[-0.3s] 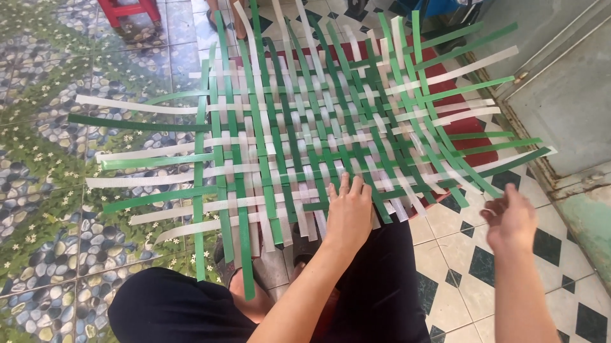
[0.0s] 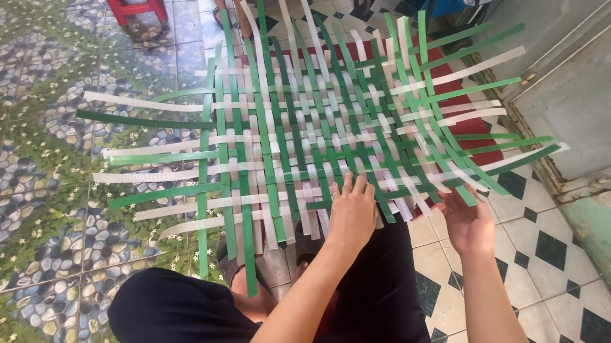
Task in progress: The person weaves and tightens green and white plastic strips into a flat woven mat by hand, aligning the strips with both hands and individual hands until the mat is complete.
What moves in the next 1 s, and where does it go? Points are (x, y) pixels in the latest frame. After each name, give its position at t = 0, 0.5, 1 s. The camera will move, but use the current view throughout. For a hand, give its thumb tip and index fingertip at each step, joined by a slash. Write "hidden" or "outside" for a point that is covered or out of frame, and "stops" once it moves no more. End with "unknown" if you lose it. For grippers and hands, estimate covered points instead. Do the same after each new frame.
right hand: (469, 198)/(465, 188) (464, 186)/(460, 188) (463, 187)/(459, 188)

